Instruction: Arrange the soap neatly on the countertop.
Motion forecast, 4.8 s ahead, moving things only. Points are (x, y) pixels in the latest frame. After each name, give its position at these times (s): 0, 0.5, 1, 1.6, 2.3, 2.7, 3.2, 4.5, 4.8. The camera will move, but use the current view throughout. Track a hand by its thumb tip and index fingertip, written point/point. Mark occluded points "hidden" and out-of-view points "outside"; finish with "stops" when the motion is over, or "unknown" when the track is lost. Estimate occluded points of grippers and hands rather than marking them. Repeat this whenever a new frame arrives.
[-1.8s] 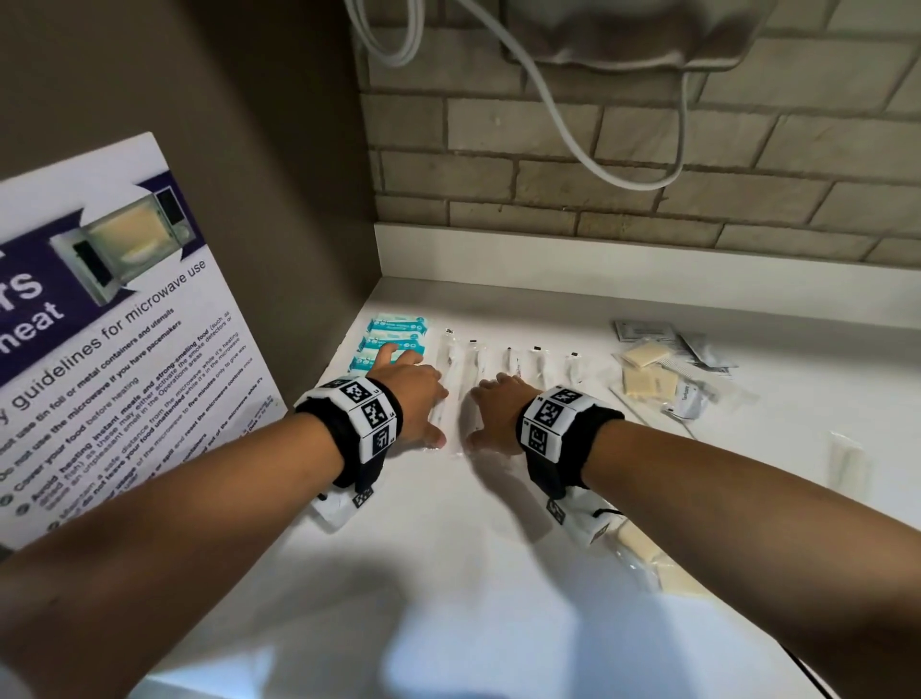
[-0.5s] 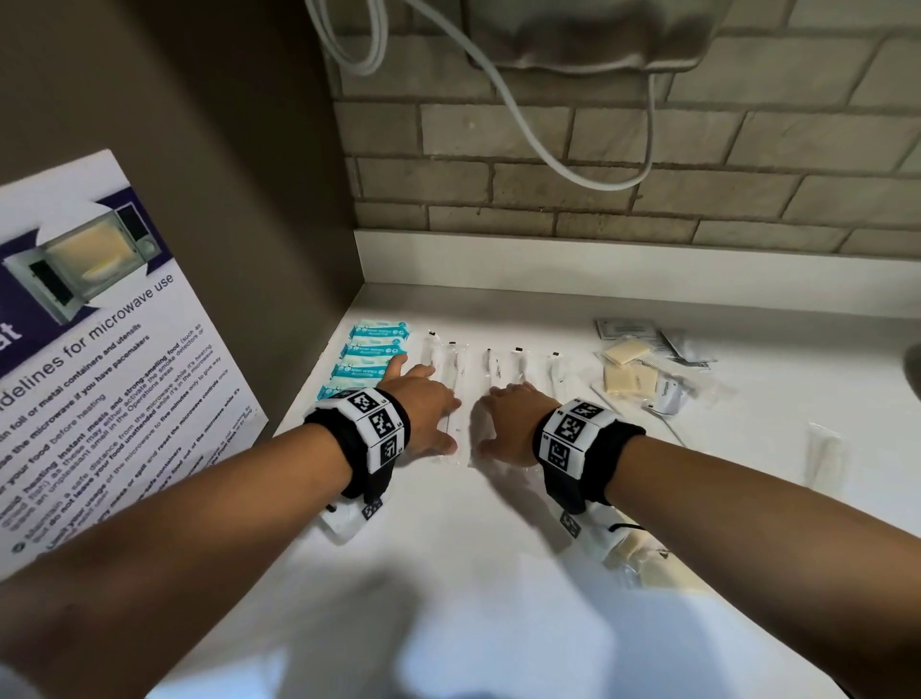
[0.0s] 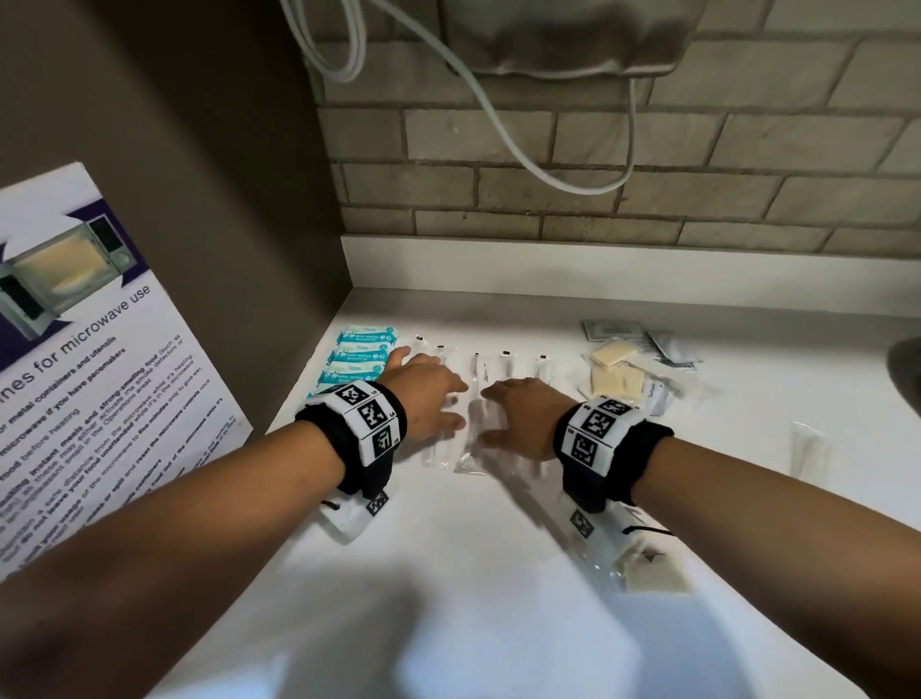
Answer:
wrapped white toothbrush: (439, 363) hidden hidden hidden hidden hidden (464, 422) stops
wrapped cream soap bar: (613, 352) (613, 352) (613, 352) (605, 342) (621, 365) (596, 383) (611, 434) (658, 498) (652, 486)
wrapped cream soap bar: (617, 382) (617, 382) (607, 378) (625, 373) (657, 372) (646, 437) (628, 461) hidden hidden
wrapped cream soap bar: (608, 535) (608, 535) (608, 535) (608, 535) (608, 535) (608, 535) (608, 535) (636, 483) (628, 467)
left hand: (469, 418)/(468, 385) (588, 350)/(579, 341) (611, 363)/(581, 351) (600, 370)/(602, 309) (640, 389)/(629, 347) (585, 379)/(589, 357) (644, 463)/(631, 410) (650, 452)/(671, 452) (643, 489)/(650, 449)
right hand: (476, 433)/(484, 393) (635, 382)/(676, 390) (603, 387)/(633, 381) (626, 403)/(636, 370) (673, 377)/(660, 357) (669, 441)/(651, 416) (636, 470)/(639, 443) (664, 518)/(674, 488) (671, 537)/(702, 470)

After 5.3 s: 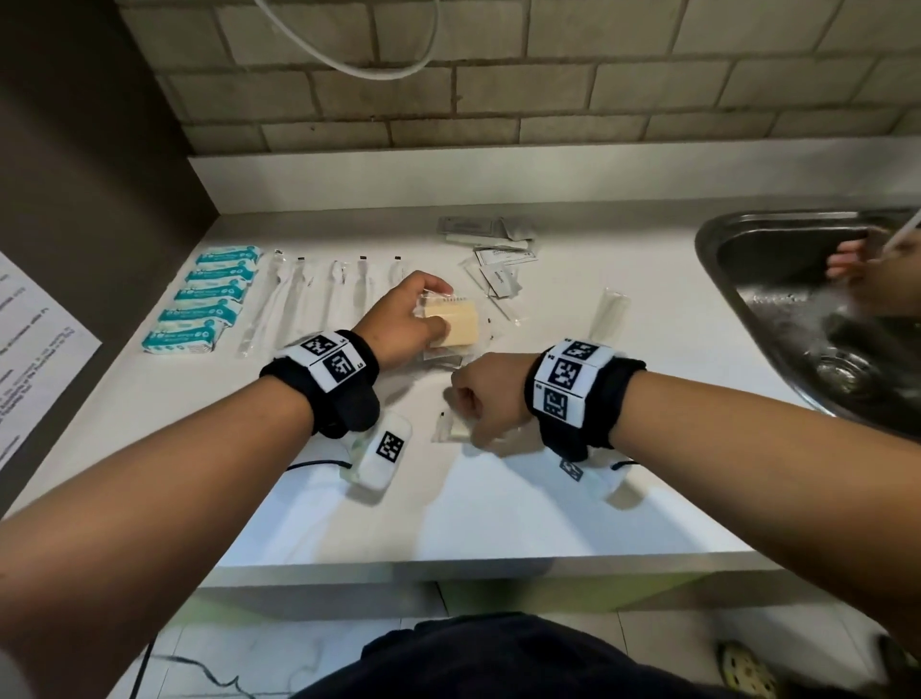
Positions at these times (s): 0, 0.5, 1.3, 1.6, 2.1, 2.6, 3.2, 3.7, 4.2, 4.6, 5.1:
wrapped cream soap bar: (450, 326) (433, 334) (447, 358) (440, 354) (437, 397) (456, 394) (455, 395) (464, 400) (457, 397) (458, 403) (451, 399)
wrapped cream soap bar: (460, 428) (459, 373) (455, 365) hidden hidden hidden hidden hidden hidden hidden hidden
left hand: (448, 328)/(455, 295) (427, 342)/(448, 306) (444, 340)/(447, 323) (443, 376)/(436, 305) (437, 416)/(435, 376) (446, 411)/(443, 370) (444, 417)/(441, 382) (457, 423)/(455, 385) (439, 417)/(443, 383) (441, 425)/(445, 385) (447, 416)/(448, 379)
right hand: (470, 445)/(473, 415) (456, 357)/(443, 354) (471, 366)/(455, 328) (462, 391)/(448, 312) (453, 413)/(448, 371) (469, 408)/(453, 371) (478, 418)/(466, 381) (475, 440)/(463, 393) (470, 423)/(460, 390) (465, 435)/(456, 396) (463, 431)/(457, 411)

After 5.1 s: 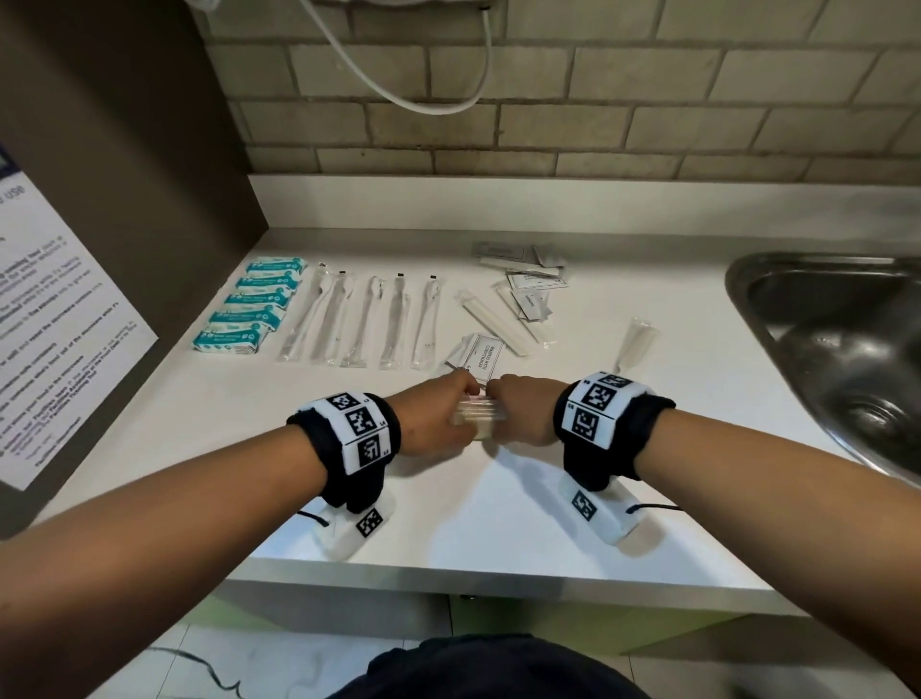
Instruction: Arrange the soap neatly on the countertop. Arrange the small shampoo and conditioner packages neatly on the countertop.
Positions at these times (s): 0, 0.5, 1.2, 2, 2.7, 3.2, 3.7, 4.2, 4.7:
wrapped cream soap bar: (479, 414) (475, 306) (426, 291) (499, 335) (503, 345) stops
white shampoo and conditioner sachet: (484, 356) (484, 356) (465, 376) (557, 342) (572, 333) (568, 331) (573, 326) (570, 277) (571, 262)
white shampoo and conditioner sachet: (534, 282) (534, 282) (534, 282) (534, 282) (534, 282) (534, 282) (534, 282) (544, 282) (539, 249)
left hand: (475, 429)/(477, 395) (468, 321)/(464, 297) (419, 294)/(400, 290) (495, 333)/(483, 325) (488, 343)/(475, 347) (489, 337)/(481, 323) (539, 282)/(528, 286) (537, 284)/(522, 273) (536, 244)/(529, 235)
right hand: (490, 445)/(485, 426) (482, 332)/(487, 311) (445, 362)/(461, 339) (555, 359)/(547, 339) (566, 330)/(550, 310) (556, 330)/(564, 309) (567, 317)/(591, 289) (569, 280)/(571, 276) (581, 259)/(587, 240)

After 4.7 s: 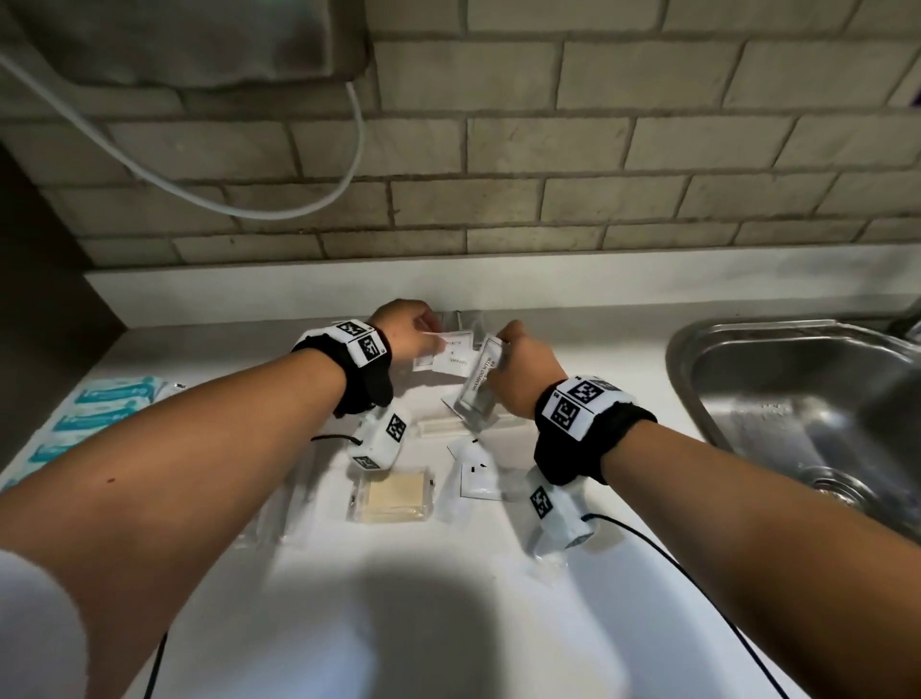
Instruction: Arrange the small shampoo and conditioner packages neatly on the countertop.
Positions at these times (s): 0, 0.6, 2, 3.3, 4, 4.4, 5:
white shampoo and conditioner sachet: (481, 378) (501, 398) (423, 368) hidden hidden hidden hidden
white shampoo and conditioner sachet: (448, 352) (441, 401) (419, 372) (371, 349) (364, 376) (362, 442) (435, 470)
white shampoo and conditioner sachet: (419, 333) (419, 333) hidden hidden (407, 342) (423, 394) (458, 446)
left hand: (443, 346)/(435, 334) (422, 388)/(433, 373) (405, 370)/(401, 369) (346, 345)/(366, 321) (336, 370)/(364, 351) (327, 423)/(366, 412) (433, 420)/(423, 437)
right hand: (493, 372)/(500, 344) (511, 367)/(512, 358) (445, 355)/(456, 365) (436, 353)/(436, 327) (422, 353)/(416, 328) (448, 397)/(447, 381) (438, 436)/(441, 405)

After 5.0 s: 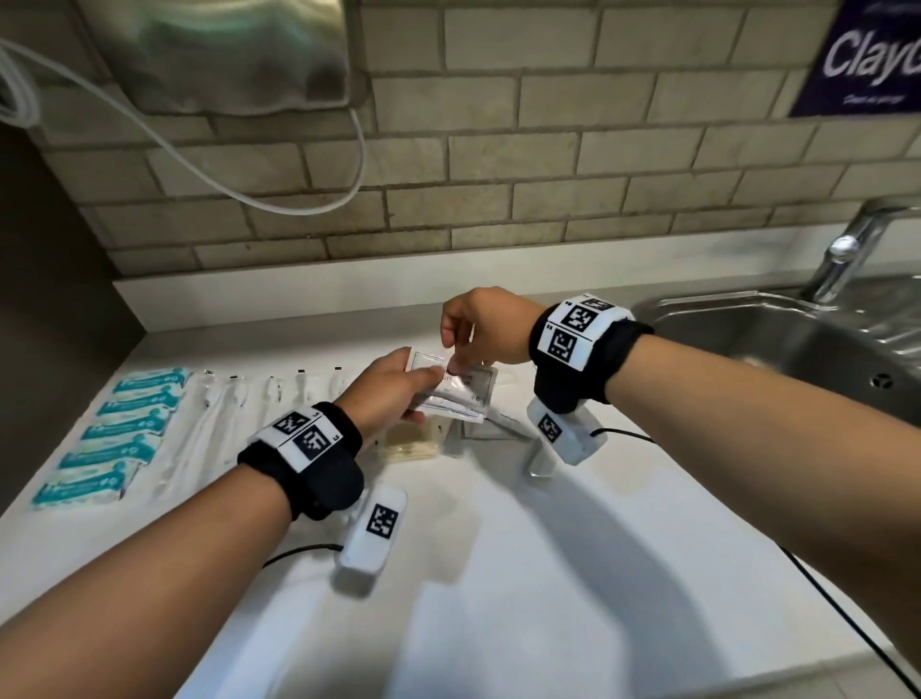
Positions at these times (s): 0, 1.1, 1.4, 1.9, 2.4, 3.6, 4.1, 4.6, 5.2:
white shampoo and conditioner sachet: (449, 395) (423, 353) (427, 344) (422, 328) (421, 326) (390, 346) (382, 340) (369, 348) (385, 351)
white shampoo and conditioner sachet: hidden (468, 305) (468, 305) (458, 304) hidden (407, 327) (390, 313) (370, 323) (389, 326)
wrapped white comb: (441, 389) (441, 389) (441, 389) (441, 389) (441, 389) (441, 389) (441, 389) (430, 387) (480, 412)
left hand: (444, 359)/(437, 372) (409, 337)/(416, 323) (412, 330)/(418, 315) (406, 314)/(411, 299) (405, 315)/(412, 302) (376, 336)/(381, 313) (365, 329)/(362, 309) (352, 342)/(347, 326) (369, 342)/(366, 324)
right hand: (449, 371)/(449, 346) (506, 433)/(513, 409) (487, 430)/(493, 407) (461, 329)/(476, 325) (461, 353)/(467, 330) (432, 336)/(419, 338) (432, 325)/(409, 328) (427, 401)/(418, 380) (472, 427)/(468, 412)

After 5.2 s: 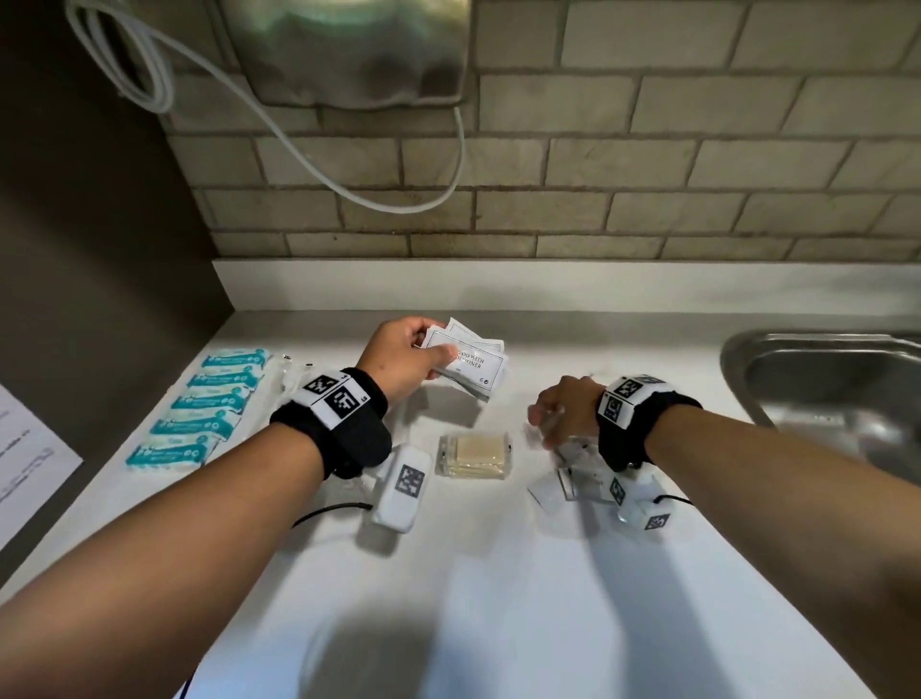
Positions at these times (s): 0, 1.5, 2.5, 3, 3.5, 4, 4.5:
white shampoo and conditioner sachet: (465, 360) (478, 381) (477, 381) (479, 379) (472, 361) stops
left hand: (450, 350)/(448, 330) (460, 378)/(464, 375) (453, 370)/(460, 360) (457, 366)/(463, 354) (452, 346)/(445, 338) stops
right hand: (544, 451)/(542, 434) (487, 391)/(494, 386) (500, 380)/(500, 367) (503, 381)/(500, 369) (496, 363)/(499, 339) (493, 359)/(496, 365) (494, 360)/(500, 365)

